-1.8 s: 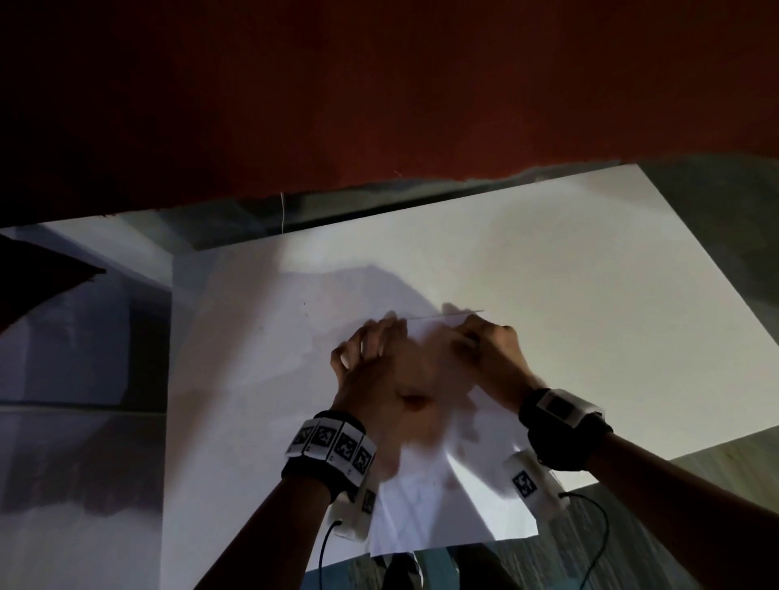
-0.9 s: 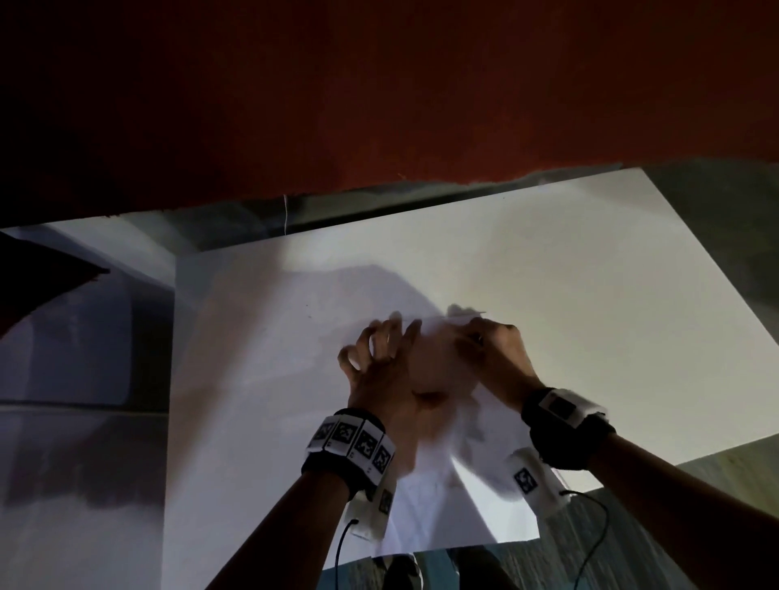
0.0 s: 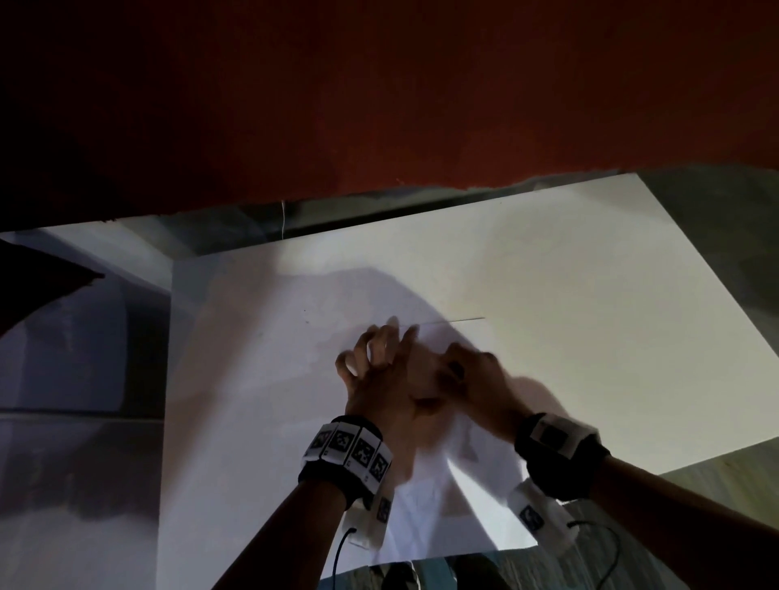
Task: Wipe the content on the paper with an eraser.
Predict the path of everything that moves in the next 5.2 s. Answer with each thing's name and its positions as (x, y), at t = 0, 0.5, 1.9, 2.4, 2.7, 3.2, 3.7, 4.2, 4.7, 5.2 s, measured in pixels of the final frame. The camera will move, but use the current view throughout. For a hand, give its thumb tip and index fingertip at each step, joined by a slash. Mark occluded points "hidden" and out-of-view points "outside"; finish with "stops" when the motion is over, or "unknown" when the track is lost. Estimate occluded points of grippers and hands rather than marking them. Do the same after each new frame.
white sheet of paper: (439, 433) (439, 433) (441, 433) (440, 430) (440, 430) (436, 433) (430, 430) (425, 416) stops
small white eraser: (439, 359) (453, 334) (419, 348) (419, 338) (442, 322) (423, 327) (387, 380) (376, 380) (387, 353) (382, 352)
left hand: (440, 401)/(413, 323) (442, 402)/(414, 324) (443, 401)/(405, 321) (443, 401)/(407, 320) (425, 396)/(401, 321) (399, 401)/(380, 321) (382, 416)/(372, 352) (377, 420)/(365, 341) stops
right hand: (437, 373)/(451, 381) (454, 348)/(458, 349) (423, 359)/(425, 364) (426, 349)/(425, 351) (444, 328)/(442, 325) (432, 330)/(434, 332) (392, 386)/(393, 381) (388, 401)/(382, 399) (394, 364)/(391, 365) (389, 364)/(385, 366)

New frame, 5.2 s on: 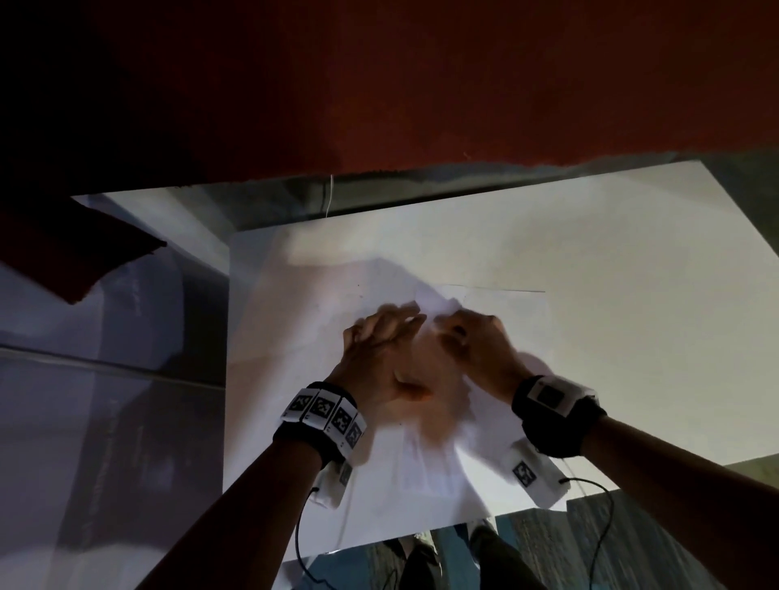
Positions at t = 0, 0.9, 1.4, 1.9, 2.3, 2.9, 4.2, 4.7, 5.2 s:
small white eraser: (437, 326) (428, 350) (425, 351) (428, 351) (453, 332) (435, 334) (432, 328) (428, 337) (466, 314)
right hand: (444, 338)/(440, 340) (437, 363)/(434, 363) (432, 363)/(431, 365) (435, 360)/(434, 363) (460, 338)/(455, 342) (439, 344)/(438, 348) (440, 335)/(441, 344) (437, 343)/(438, 354) (467, 313)/(477, 325)

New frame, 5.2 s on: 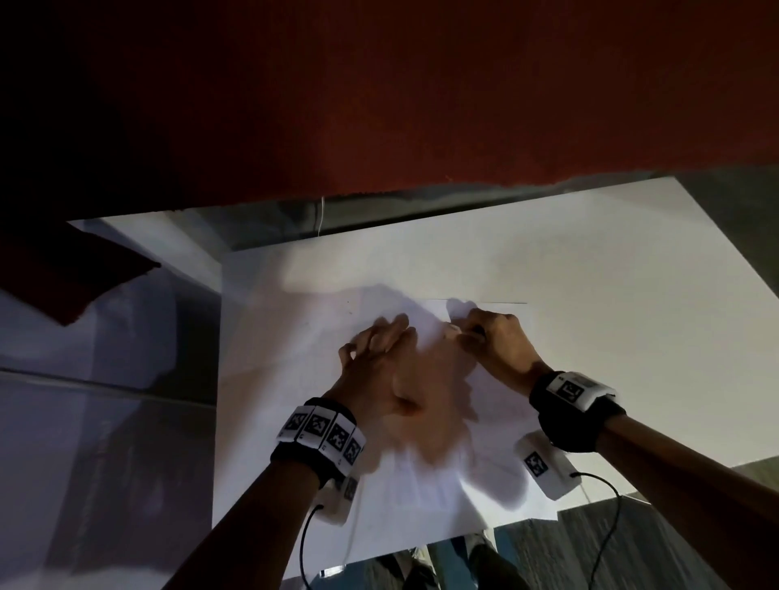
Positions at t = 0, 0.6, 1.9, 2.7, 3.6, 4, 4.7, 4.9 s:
small white eraser: (452, 330) (435, 362) (431, 364) (430, 362) (433, 360) (451, 345) (433, 377) (443, 339)
left hand: (421, 410)/(414, 332) (442, 403)/(428, 326) (441, 402)/(427, 324) stops
right hand: (452, 329)/(462, 341) (443, 373)/(440, 376) (443, 370)/(447, 384) (435, 365)/(441, 379) (447, 366)/(449, 374) (464, 347)/(466, 360) (440, 390)/(438, 394) (456, 347)/(448, 347)

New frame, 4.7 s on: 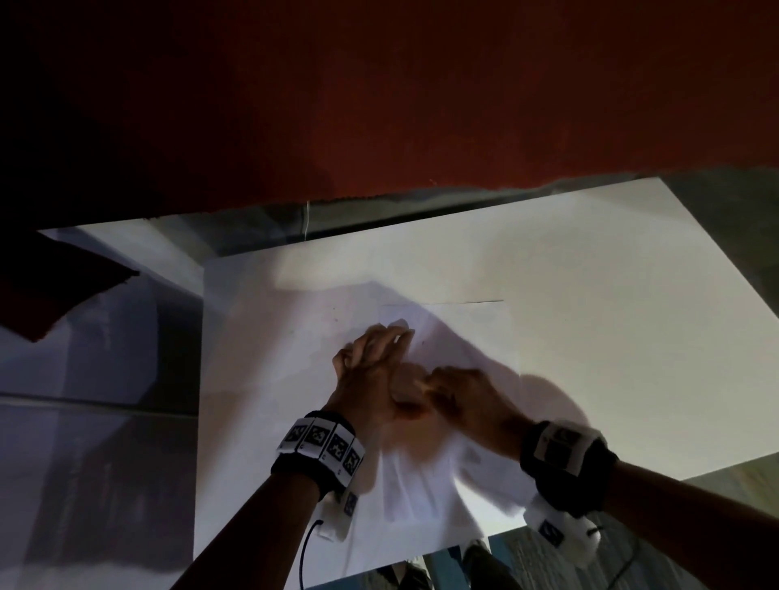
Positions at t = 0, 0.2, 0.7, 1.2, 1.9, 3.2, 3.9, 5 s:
small white eraser: (421, 386) (431, 345) (413, 353) (444, 327) (434, 378) (438, 368) (440, 347) (461, 347)
left hand: (426, 411)/(409, 327) (427, 411)/(411, 328) (425, 410)/(409, 328) (429, 409)/(412, 327) (447, 407)/(429, 329) stops
right hand: (428, 398)/(426, 402) (444, 354)/(436, 353) (423, 368)/(416, 369) (446, 327)/(450, 333) (440, 388)/(450, 397) (444, 379)/(445, 385) (446, 360)/(447, 361) (467, 349)/(486, 370)

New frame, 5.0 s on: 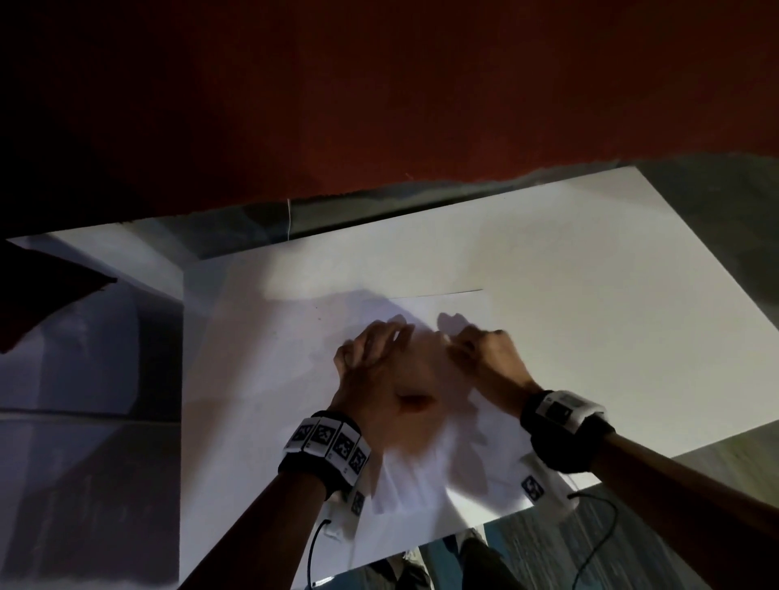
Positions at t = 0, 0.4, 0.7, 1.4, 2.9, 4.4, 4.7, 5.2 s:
small white eraser: (443, 339) (438, 366) (448, 351) (450, 343) (449, 348) (462, 328) (469, 339) (456, 355)
left hand: (429, 398)/(409, 321) (430, 396)/(408, 319) (428, 396)/(409, 320) (445, 394)/(426, 327) (444, 393)/(425, 322) (442, 401)/(435, 348) (466, 390)/(448, 325) (461, 397)/(444, 328)
right hand: (449, 341)/(469, 361) (439, 372)/(444, 384) (448, 355)/(455, 368) (453, 346)/(461, 350) (457, 350)/(464, 365) (467, 332)/(477, 337) (474, 345)/(476, 341) (459, 359)/(462, 370)

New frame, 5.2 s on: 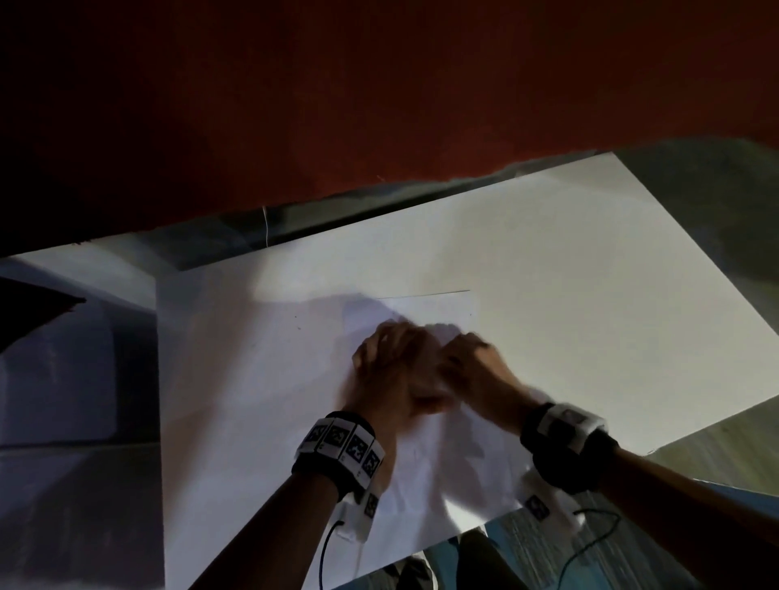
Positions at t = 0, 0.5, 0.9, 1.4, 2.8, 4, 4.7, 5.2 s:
small white eraser: (439, 359) (441, 342) (445, 341) (447, 355) (456, 335) (460, 351) (450, 343) (446, 351)
left hand: (448, 399)/(427, 330) (447, 402)/(429, 343) (448, 399)/(428, 329) (446, 400)/(425, 319) (466, 384)/(439, 323) (460, 391)/(436, 320) (461, 386)/(438, 323) (466, 393)/(438, 318)
right hand: (443, 363)/(446, 374) (447, 350)/(447, 359) (453, 352)/(455, 353) (453, 366)/(447, 360) (459, 344)/(459, 348) (463, 358)/(472, 368) (456, 354)/(462, 363) (453, 357)/(459, 362)

